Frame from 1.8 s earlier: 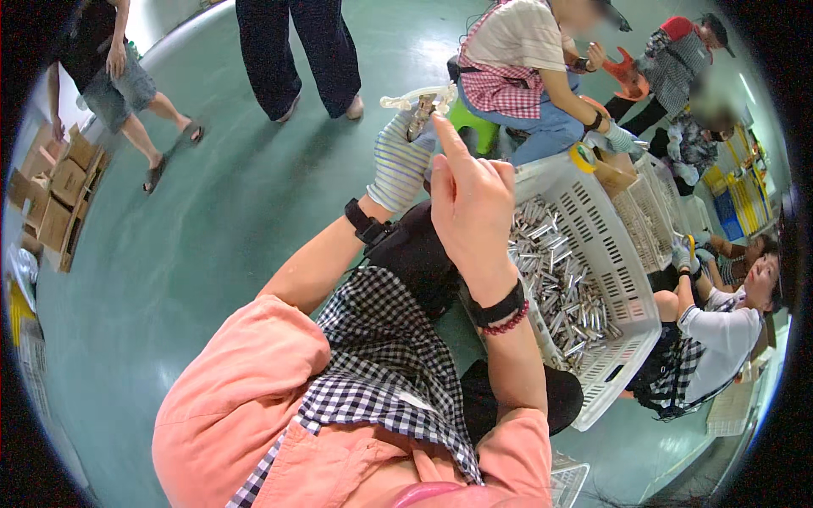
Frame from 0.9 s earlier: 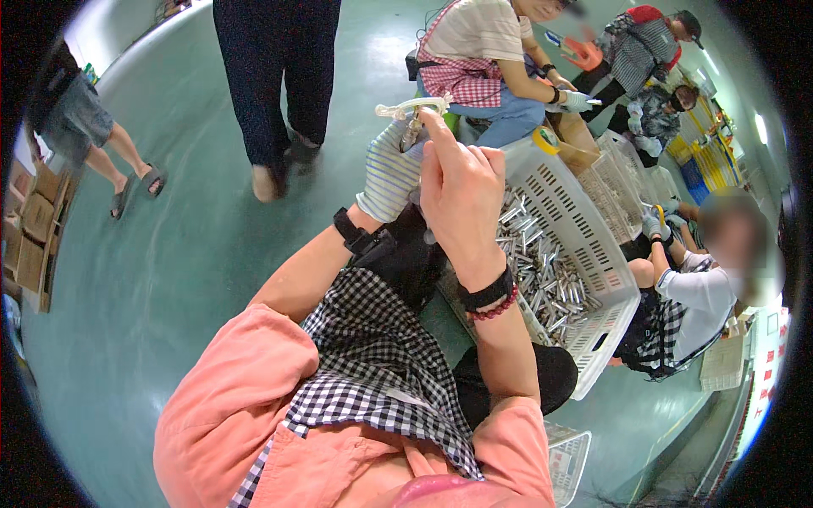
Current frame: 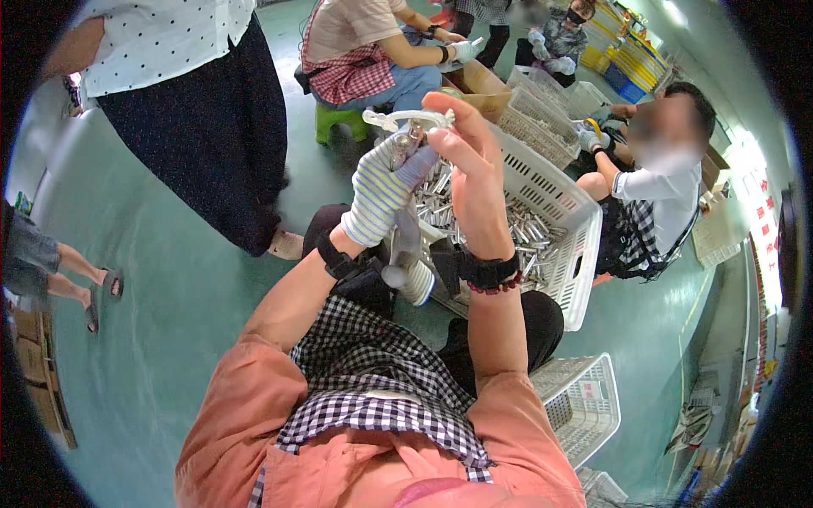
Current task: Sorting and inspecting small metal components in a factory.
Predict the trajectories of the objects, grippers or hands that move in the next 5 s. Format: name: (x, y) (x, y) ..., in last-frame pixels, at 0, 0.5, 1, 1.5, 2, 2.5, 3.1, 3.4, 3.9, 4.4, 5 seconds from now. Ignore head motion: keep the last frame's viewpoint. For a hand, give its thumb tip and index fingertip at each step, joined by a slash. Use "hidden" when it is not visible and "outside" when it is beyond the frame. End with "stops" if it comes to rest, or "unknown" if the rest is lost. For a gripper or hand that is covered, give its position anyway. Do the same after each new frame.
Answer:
white curved plastic piece with metal stem: (410, 117) (433, 115) (434, 106) (421, 137) (424, 137) (392, 138) (392, 154) (376, 135) (367, 135) (376, 130) (385, 101)
small silver metal tube: (406, 144) (426, 147) (427, 139) hidden hidden hidden hidden hidden hidden hidden hidden
loose gray striped work glove: (408, 260) (413, 268) (415, 258) (413, 280) (413, 283) (394, 283) (398, 309) (389, 299) (386, 298) (390, 285) (394, 267)
left hand: (432, 153)/(433, 137) (452, 158)/(453, 140) (452, 148)/(454, 126) (438, 169)/(434, 143) (428, 172)/(430, 152) (408, 179)/(406, 162) (378, 209)/(386, 185) (359, 212)/(369, 182) (374, 218)/(379, 187) (374, 207)/(375, 170) (390, 179)/(391, 136)
right hand: (438, 132)/(440, 100) (446, 127)/(443, 112) (443, 116)/(440, 103) (438, 140)/(432, 132) (436, 147)/(425, 130) (403, 152)/(393, 135) (388, 160)/(383, 148) (373, 147)/(370, 133) (371, 155)/(367, 136) (382, 156)/(385, 103) (422, 124)/(421, 118)

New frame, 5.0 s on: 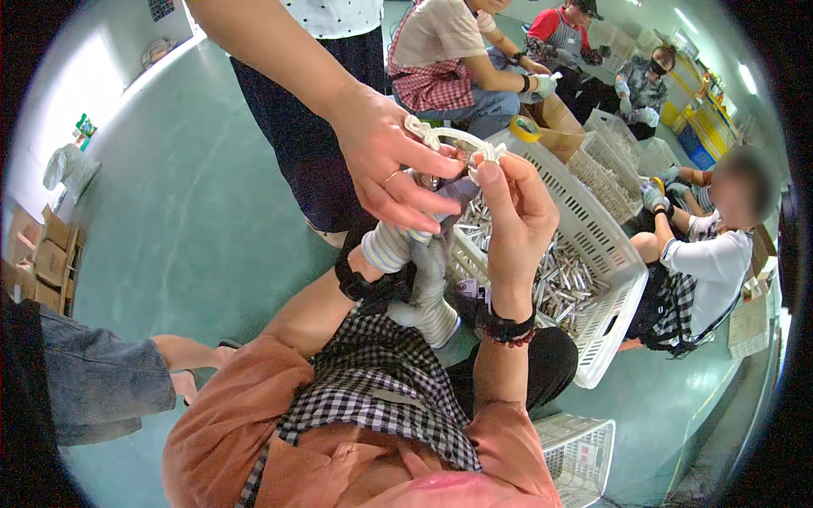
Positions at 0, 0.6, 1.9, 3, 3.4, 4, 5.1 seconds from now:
white curved plastic piece with metal stem: (455, 136) (462, 98) hidden hidden hidden hidden hidden
loose gray striped work glove: (428, 292) (420, 287) (406, 282) stops
left hand: (445, 209)/(455, 169) (443, 191)/(448, 153) (415, 186)/(422, 184) (419, 194)/(426, 195) (419, 195)/(424, 194) (422, 197)/(428, 196) (423, 197)/(432, 194)
right hand: (483, 169)/(484, 161) (500, 132)/(494, 127) (478, 148)/(452, 147) (472, 151)/(443, 152) (471, 150)/(440, 152) stops

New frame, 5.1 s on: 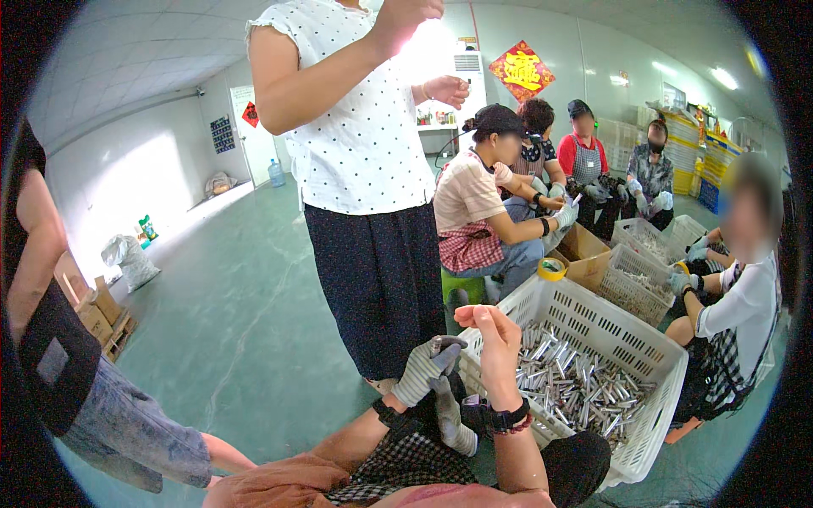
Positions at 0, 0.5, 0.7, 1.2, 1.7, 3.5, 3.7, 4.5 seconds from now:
small silver metal tube: (434, 347) (437, 346) (437, 348) (420, 323) (429, 330) (426, 341) stops
loose gray striped work glove: (451, 417) (453, 417) (454, 421) (435, 407) (440, 403) (444, 418) stops
left hand: (458, 347)/(466, 344) (459, 347)/(467, 345) (457, 347)/(463, 345) (444, 323)/(454, 322) (451, 330)/(453, 323) (437, 345)/(441, 339) (394, 353)/(402, 332) (419, 358)/(422, 339)
right hand: (482, 308)/(462, 313) (483, 308)/(463, 313) (484, 312)/(464, 317) (476, 311)/(464, 311) (446, 338)/(445, 317) (419, 343)/(421, 321) (410, 347)/(415, 324) (413, 349)/(419, 327)

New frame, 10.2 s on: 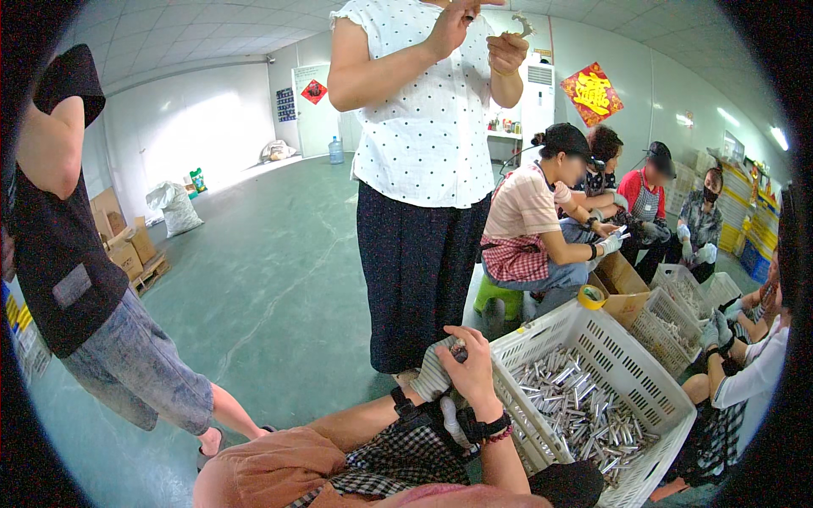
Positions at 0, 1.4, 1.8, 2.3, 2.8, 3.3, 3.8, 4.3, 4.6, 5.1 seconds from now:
small silver metal tube: (457, 349) (457, 347) (457, 347) (457, 347) (456, 345) (494, 347) (543, 346) (566, 381) (575, 402) (579, 406)
loose gray striped work glove: (453, 419) (453, 420) (453, 420) (452, 420) (451, 417) (449, 413) (506, 428) (532, 431) (531, 435) (529, 442)
left hand: (464, 355)/(470, 344) (462, 354)/(466, 339) (462, 354)/(466, 342) (461, 354)/(464, 340) (457, 344)/(461, 332) (462, 343)/(470, 337) (565, 355)/(570, 366) (589, 388)/(589, 401) (590, 415)/(589, 426) (593, 416)/(595, 426)
right hand: (442, 350)/(450, 329) (442, 349)/(449, 329) (442, 350)/(450, 329) (441, 350)/(449, 330) (440, 349)/(447, 329) (440, 347)/(460, 317) (666, 337)/(674, 327) (689, 337)/(712, 299) (685, 360)/(696, 347) (709, 332)/(721, 324)

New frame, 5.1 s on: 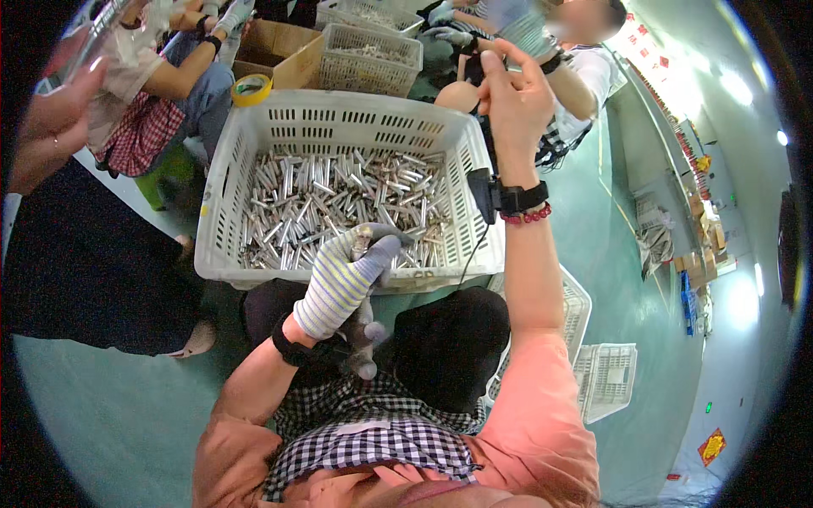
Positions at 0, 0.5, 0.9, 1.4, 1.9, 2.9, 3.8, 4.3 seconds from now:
small silver metal tube: (361, 243) (369, 233) (386, 228) (406, 231) (406, 228) (363, 215) (396, 227) (413, 233)
loose gray striped work glove: (363, 333) (369, 328) (377, 327) (379, 337) (386, 334) (374, 314) (379, 340) hidden
left hand: (391, 243)/(402, 243) (399, 230)/(408, 232) (413, 228)/(422, 226) (426, 232)/(428, 231) (424, 229)/(425, 226) (384, 217)/(387, 202) (415, 272)/(413, 249) (427, 247)/(430, 233)
right hand: (485, 60)/(495, 46) (549, 78)/(573, 47) (495, 53)/outside outside outside (375, 231)/(364, 202) (394, 267)/(392, 271) (419, 232)/(413, 231)

